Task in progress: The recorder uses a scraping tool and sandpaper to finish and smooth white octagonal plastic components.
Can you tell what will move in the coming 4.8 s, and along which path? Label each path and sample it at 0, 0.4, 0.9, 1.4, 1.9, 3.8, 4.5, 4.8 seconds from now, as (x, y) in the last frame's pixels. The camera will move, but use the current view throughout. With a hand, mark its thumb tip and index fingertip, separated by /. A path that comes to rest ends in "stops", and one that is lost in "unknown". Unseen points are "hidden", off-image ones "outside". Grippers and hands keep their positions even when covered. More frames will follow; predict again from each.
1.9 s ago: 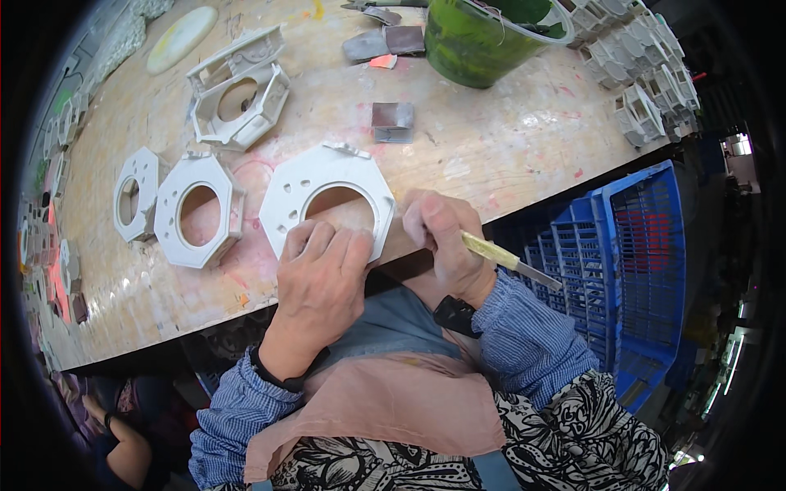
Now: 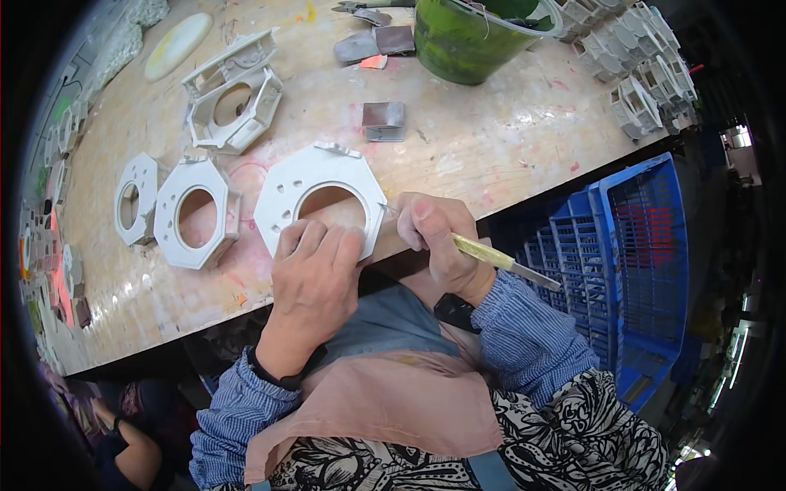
right hand: (425, 197)/(421, 244) (406, 221)/(411, 255) (421, 206)/(419, 242) (420, 206)/(417, 244) (438, 196)/(431, 245) (421, 197)/(419, 238) (400, 213)/(406, 239) (402, 202)/(411, 229)

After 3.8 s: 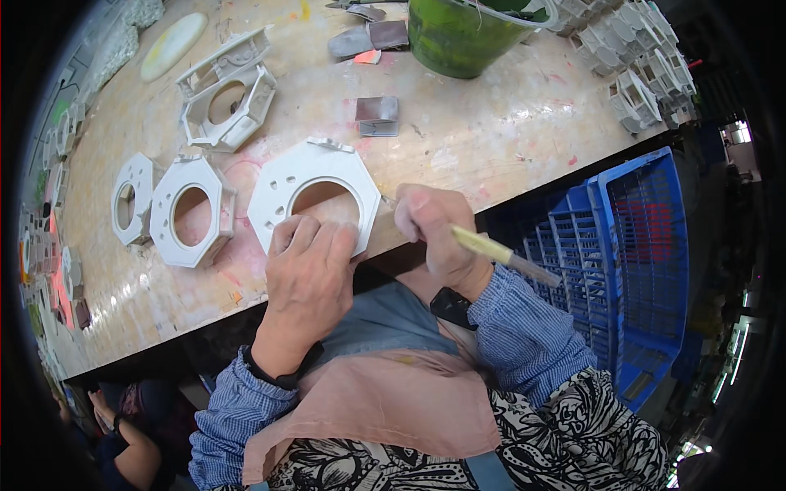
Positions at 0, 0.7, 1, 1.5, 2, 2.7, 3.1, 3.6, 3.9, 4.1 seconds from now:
yellow-handled scraping tool: (472, 241) (458, 242) (463, 237) (454, 245) (461, 245) (464, 256) (482, 240) (440, 132) stops
folded gray-brown sandpaper: (377, 117) (377, 117) (377, 117) (377, 117) (377, 117) (377, 117) (377, 117) (377, 117) (388, 120) (398, 149)
right hand: (413, 192)/(413, 234) (392, 209)/(400, 235) (395, 197)/(405, 226) (384, 225)/(392, 230) (395, 220)/(400, 224) (393, 230)/(392, 237) (408, 206)/(419, 206) (396, 108)/(401, 83) (373, 131)/(390, 109) (391, 150)/(410, 141)

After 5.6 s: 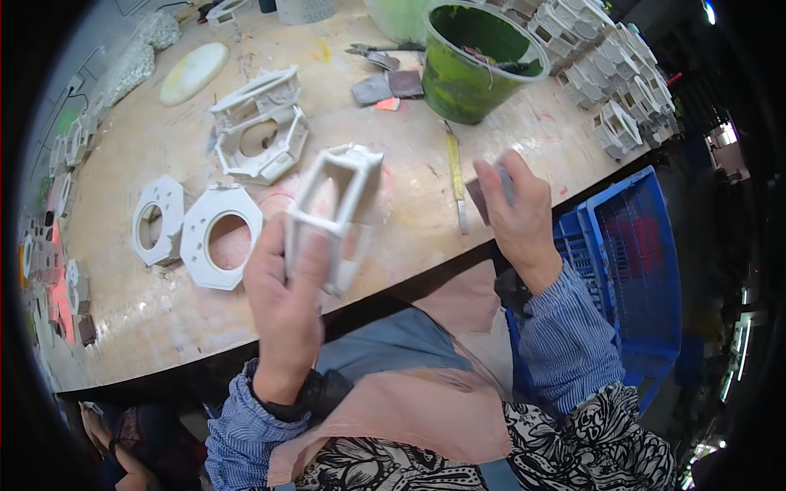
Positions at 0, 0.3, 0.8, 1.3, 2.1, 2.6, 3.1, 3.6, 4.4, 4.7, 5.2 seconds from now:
white octagonal plastic frame: (334, 218) (345, 238) (341, 224) (342, 222) (341, 222) (339, 222) (345, 222) (339, 223) (334, 228) stops
folded gray-brown sandpaper: (489, 194) (478, 207) (438, 208) (399, 238) hidden hidden hidden (404, 230) hidden hidden (408, 191)
left hand: (325, 228)/(329, 236) (280, 223)/(302, 247) (369, 276)/(372, 270) (371, 274)/(370, 265) (366, 278)/(367, 268) (365, 272)/(366, 267) (371, 274)/(372, 269) (365, 275)/(366, 268) (368, 278)/(370, 269) stops
right hand: (476, 166)/(495, 176) (483, 175)/(474, 191) (441, 200)/(445, 185) (395, 211)/(410, 198) (385, 192)/(403, 171) (375, 198)/(389, 170) (411, 163)/(432, 141) (406, 198)/(417, 190) (383, 172)/(395, 155) (381, 171)/(395, 154) (406, 184)/(422, 159)

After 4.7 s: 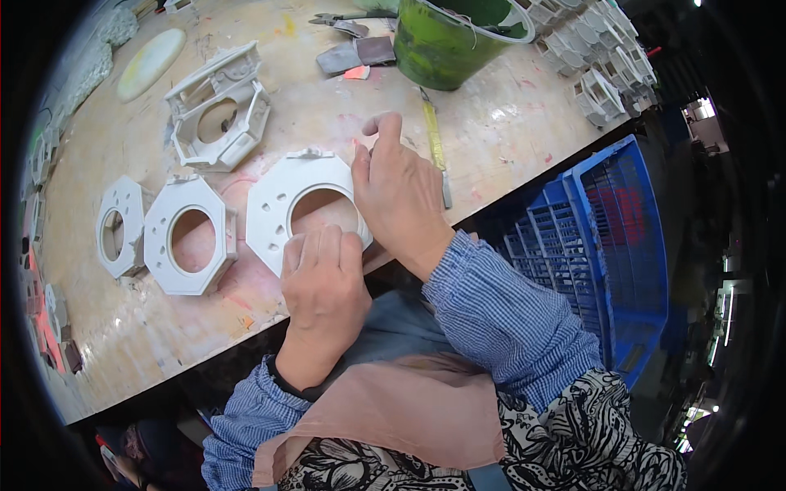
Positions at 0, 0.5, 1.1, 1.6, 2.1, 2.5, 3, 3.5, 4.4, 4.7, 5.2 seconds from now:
folded gray-brown sandpaper: hidden (389, 167) (408, 192) (393, 211) (404, 231) (388, 251) (398, 216) (390, 218) (387, 218) (396, 160) (372, 208)
left hand: (350, 261)/(351, 256) (355, 260)/(355, 257) (352, 260)/(352, 257) (352, 262)/(352, 255) (366, 263)/(365, 233) (382, 267)/(364, 262) (370, 263)/(356, 226) (360, 261)/(357, 245) (355, 263)/(357, 249) stops
right hand: (358, 147)/(373, 128) (385, 159)/(402, 133) (400, 198)/(414, 193) (374, 215)/(387, 212) (393, 250)/(403, 236) (389, 235)/(369, 246) (383, 212)/(389, 221) (379, 206)/(384, 224) (378, 212)/(397, 228) (384, 151)/(395, 176) (366, 187)/(388, 211)

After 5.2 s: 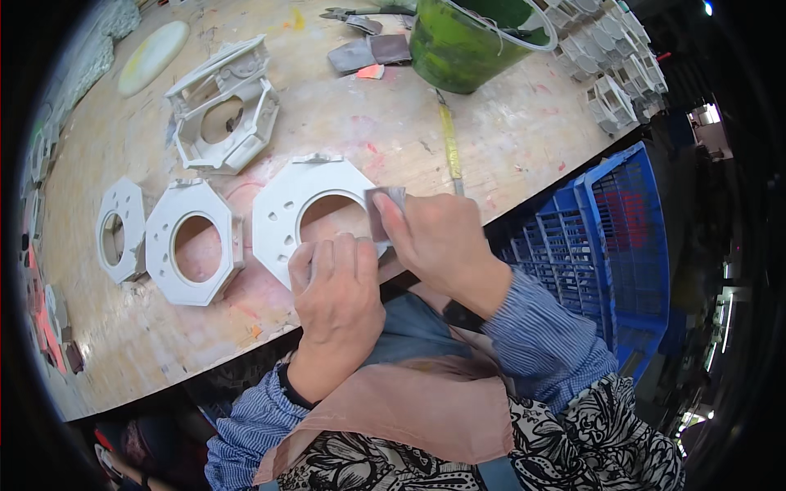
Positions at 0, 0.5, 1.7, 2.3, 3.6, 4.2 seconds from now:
yellow-handled scraping tool: (452, 149) (452, 149) (452, 149) (452, 149) (452, 149) (493, 173)
folded gray-brown sandpaper: (384, 214) (384, 207) (408, 162) (453, 197) (380, 266) (389, 271)
left hand: (360, 268)/(364, 254) (363, 270)/(366, 253) (361, 266)/(360, 258) (360, 266)/(363, 202) (356, 285)/(379, 218) (367, 294)/(388, 231)
right hand: (380, 192)/(400, 217) (378, 192)/(395, 221) (398, 154)/(405, 179) (447, 182)/(444, 211) (424, 223)/(416, 209) (459, 178)/(457, 168)

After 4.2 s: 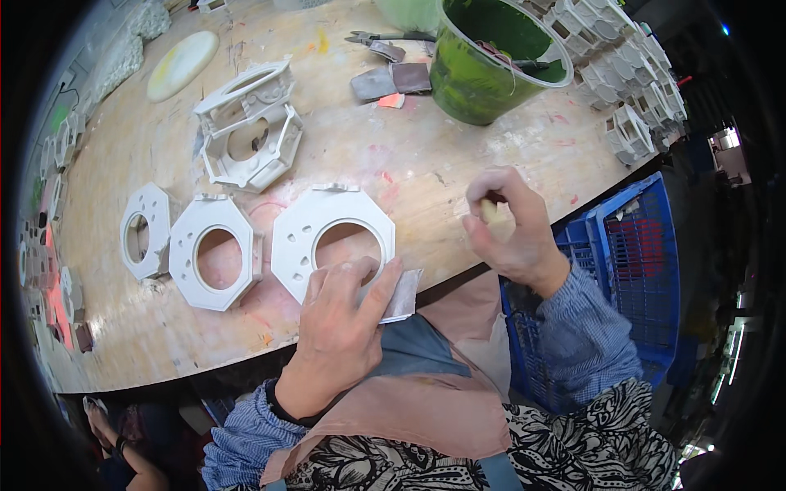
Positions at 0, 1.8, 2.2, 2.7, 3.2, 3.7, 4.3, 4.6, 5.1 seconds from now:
yellow-handled scraping tool: (495, 215) (494, 224) (487, 230) (485, 235) (490, 227) (488, 237) (492, 231) (503, 207) (488, 222)
folded gray-brown sandpaper: (395, 296) (404, 311) stops
left hand: (374, 314)/(396, 260) (373, 318)/(403, 278) (373, 316)/(402, 277) (379, 314)/(406, 274) stops
right hand: (468, 212)/(467, 203) (461, 175)/(462, 236) (439, 184)/(445, 241) (430, 185)/(436, 244) (452, 173)/(450, 237) (440, 181)/(446, 244) (447, 180)/(455, 243) (463, 154)/(466, 216) (445, 175)/(448, 235)

